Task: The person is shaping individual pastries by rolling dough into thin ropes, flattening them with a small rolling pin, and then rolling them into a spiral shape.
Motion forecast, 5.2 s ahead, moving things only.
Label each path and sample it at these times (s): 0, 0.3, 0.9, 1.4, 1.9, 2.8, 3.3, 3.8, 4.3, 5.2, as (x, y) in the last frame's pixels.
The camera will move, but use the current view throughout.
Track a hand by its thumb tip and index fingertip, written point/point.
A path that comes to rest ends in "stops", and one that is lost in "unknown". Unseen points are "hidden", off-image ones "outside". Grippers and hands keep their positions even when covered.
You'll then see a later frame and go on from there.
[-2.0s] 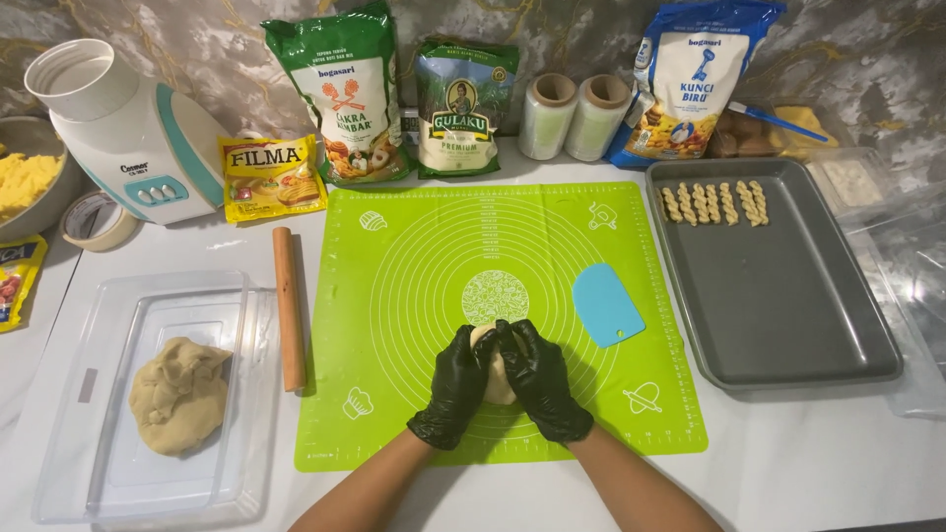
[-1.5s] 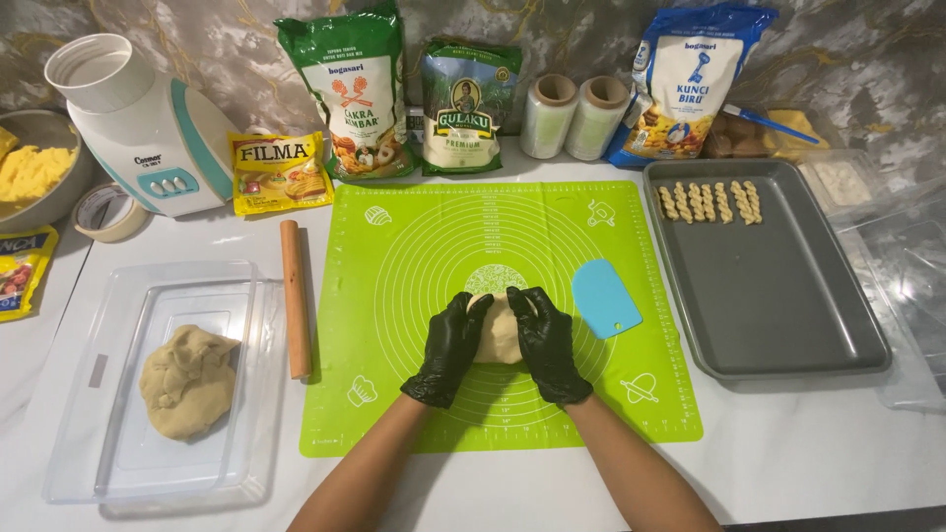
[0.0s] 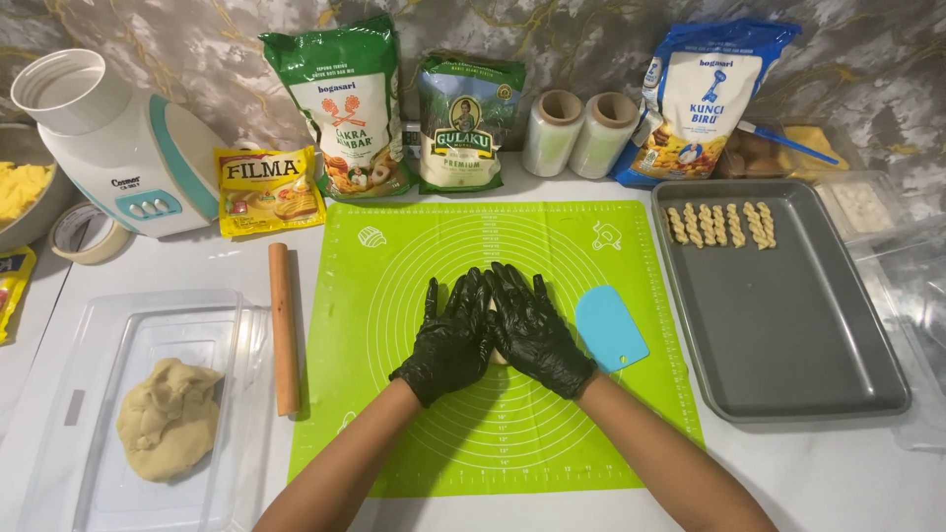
small piece of pale dough: (494, 328) (491, 336) (499, 346) (500, 339) (503, 326) (494, 306) (495, 309) (495, 312) (493, 311) (496, 329)
small wooden rolling pin: (284, 328) (284, 328) (316, 329) (507, 331) (507, 328) (495, 270) (498, 264) (497, 298) (498, 330) (505, 381)
left hand: (495, 332)/(492, 288) (489, 334)/(463, 280) (324, 353)/(303, 351) (473, 335)/(477, 309) (478, 335)/(474, 301) (470, 224)/(458, 195) (466, 206)/(454, 192) (471, 276)/(459, 250) (465, 333)/(457, 301) (459, 414)/(456, 374)
right hand: (484, 322)/(485, 279) (496, 317)/(512, 271) (531, 318)/(531, 296) (531, 338)/(537, 318) (523, 337)/(530, 295) (514, 226)/(506, 198) (515, 216)/(524, 192) (518, 284)/(527, 250) (519, 338)/(532, 303) (544, 415)/(546, 380)

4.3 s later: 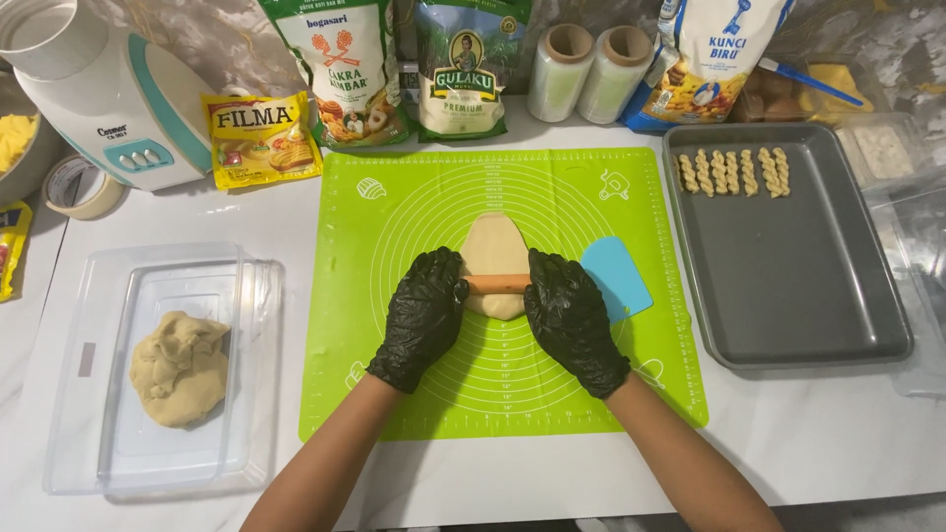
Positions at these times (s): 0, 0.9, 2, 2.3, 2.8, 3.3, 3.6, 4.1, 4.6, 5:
small wooden rolling pin: (500, 284) (508, 336) (495, 229) (497, 221) (494, 259) (494, 211) (495, 212) (499, 190) (496, 221) (498, 234)
left hand: (466, 287)/(458, 255) (461, 366)/(458, 326) (468, 197)/(450, 165) (452, 159)/(436, 146) (473, 246)/(455, 211) (464, 151)/(446, 130) (472, 167)/(462, 153) (475, 160)/(457, 147) (468, 219)/(457, 191) (474, 170)/(458, 148)
right hand: (521, 292)/(535, 256) (546, 366)/(548, 332) (514, 184)/(513, 152) (523, 161)/(526, 146) (510, 244)/(519, 206) (514, 159)/(519, 151) (509, 183)/(519, 165) (512, 175)/(514, 143) (516, 233)/(516, 193) (508, 176)/(519, 138)

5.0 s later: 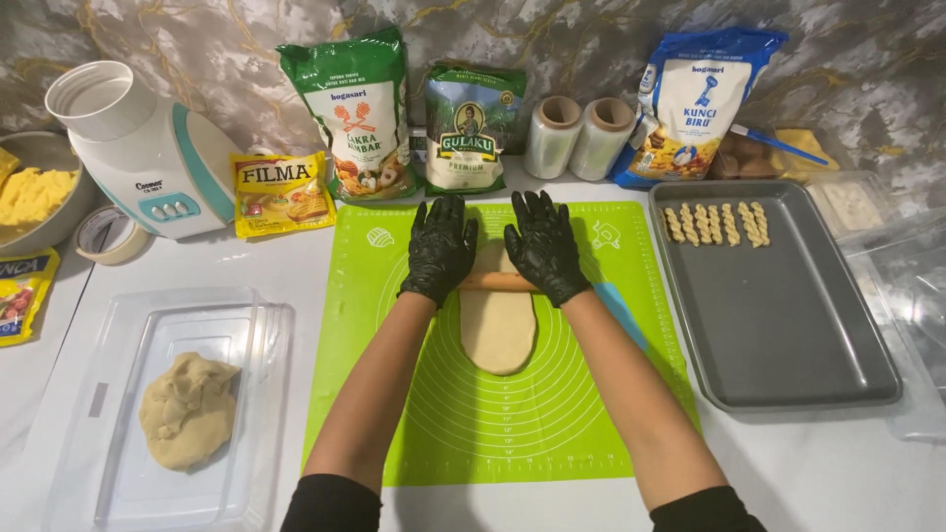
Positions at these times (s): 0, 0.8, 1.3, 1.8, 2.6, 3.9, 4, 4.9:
small piece of pale dough: (498, 309) (492, 301) (491, 308) (498, 321) (495, 329) (495, 309) stops
small wooden rolling pin: (498, 281) (492, 310) (493, 341) (499, 370) (502, 387) (499, 319) (500, 323) (496, 346)
left hand: (475, 223)/(461, 204) (475, 287)/(461, 256) (475, 343)/(462, 308) (472, 384)/(461, 345) (461, 387)/(466, 378) (479, 268)/(458, 239) (480, 272)/(458, 243) (479, 311)/(460, 277)
right hand: (507, 229)/(516, 195) (497, 287)/(516, 251) (497, 346)/(522, 299) (518, 398)/(522, 347) (541, 389)/(534, 362) (510, 274)/(526, 236) (509, 279)/(526, 239) (505, 320)/(524, 280)

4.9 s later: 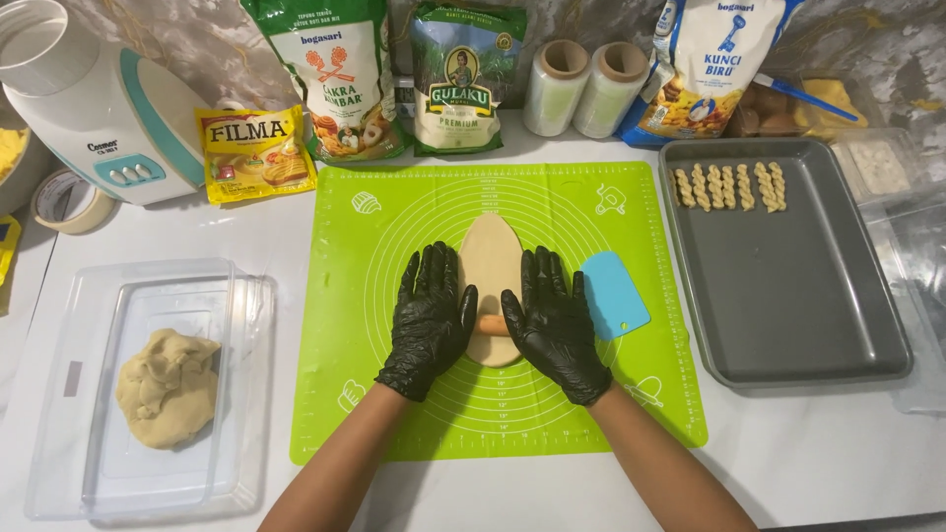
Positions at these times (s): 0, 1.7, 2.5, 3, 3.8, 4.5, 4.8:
small wooden rolling pin: (494, 325) (491, 386) (498, 355) (494, 301) (494, 310) (492, 251) (491, 295)
left hand: (476, 289)/(454, 251) (412, 411)/(411, 413) (475, 359)/(461, 317) (472, 273)/(464, 236) (478, 289)/(454, 253) (468, 182)/(460, 181) (480, 275)/(454, 243)
right hand: (503, 298)/(524, 254) (526, 423)/(528, 377) (526, 363)/(528, 322) (506, 266)/(515, 225) (507, 290)/(517, 249) (518, 195)/(519, 175) (502, 281)/(511, 240)

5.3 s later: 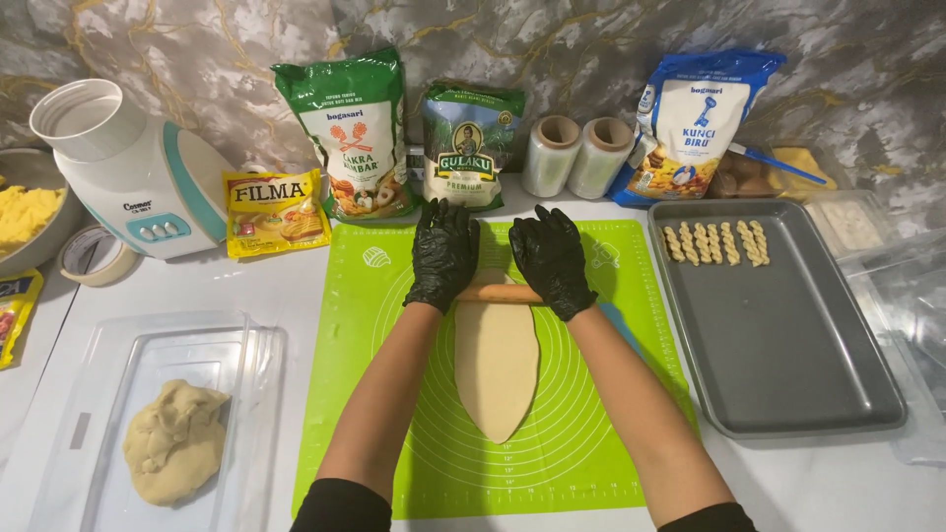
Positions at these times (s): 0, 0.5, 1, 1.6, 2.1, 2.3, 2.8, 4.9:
small wooden rolling pin: (500, 293) (500, 292) (500, 266) (498, 330) (499, 332) (500, 335) (498, 361) (508, 414)
left hand: (476, 223)/(465, 209) (478, 283)/(468, 254) (478, 231)/(462, 208) (458, 333)/(466, 304) (469, 266)/(454, 238) (471, 280)/(454, 250) (476, 324)/(458, 287) (462, 416)/(473, 395)
right hand: (514, 230)/(519, 220) (514, 282)/(518, 250) (515, 235)/(514, 209) (530, 355)/(528, 320) (517, 263)/(528, 231) (513, 275)/(521, 242) (510, 329)/(519, 289) (548, 429)/(546, 399)

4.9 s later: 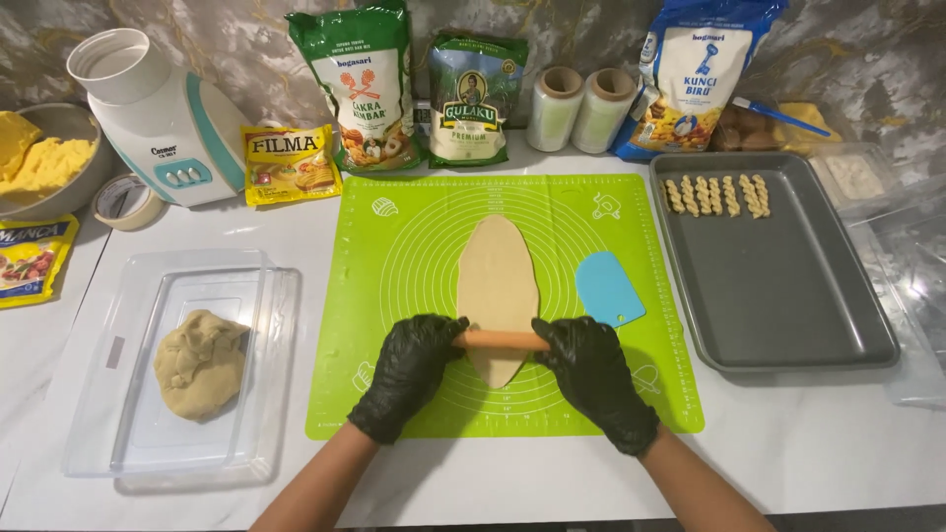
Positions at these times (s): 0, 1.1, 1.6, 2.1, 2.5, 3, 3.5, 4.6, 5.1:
small piece of pale dough: (497, 299) (491, 286) (490, 283) (492, 288) (492, 297) (493, 290) (493, 302) (493, 272) (492, 286)
small wooden rolling pin: (501, 340) (489, 305) (483, 329) (482, 352) (477, 380) (496, 297) (507, 294) (499, 335) (505, 350)
left hand: (458, 341)/(468, 323) (479, 250)/(464, 219) (475, 293)/(466, 258) (465, 340)/(459, 295) (444, 382)/(450, 351) (471, 296)/(477, 291) (497, 257)/(485, 218) (511, 329)/(498, 288) (508, 356)/(505, 311)
right hand: (538, 355)/(537, 325) (494, 273)/(512, 231) (484, 316)/(501, 267) (484, 365)/(497, 314) (516, 395)/(497, 357) (531, 314)/(510, 286) (500, 235)/(503, 196) (502, 315)/(510, 270) (503, 360)/(517, 311)

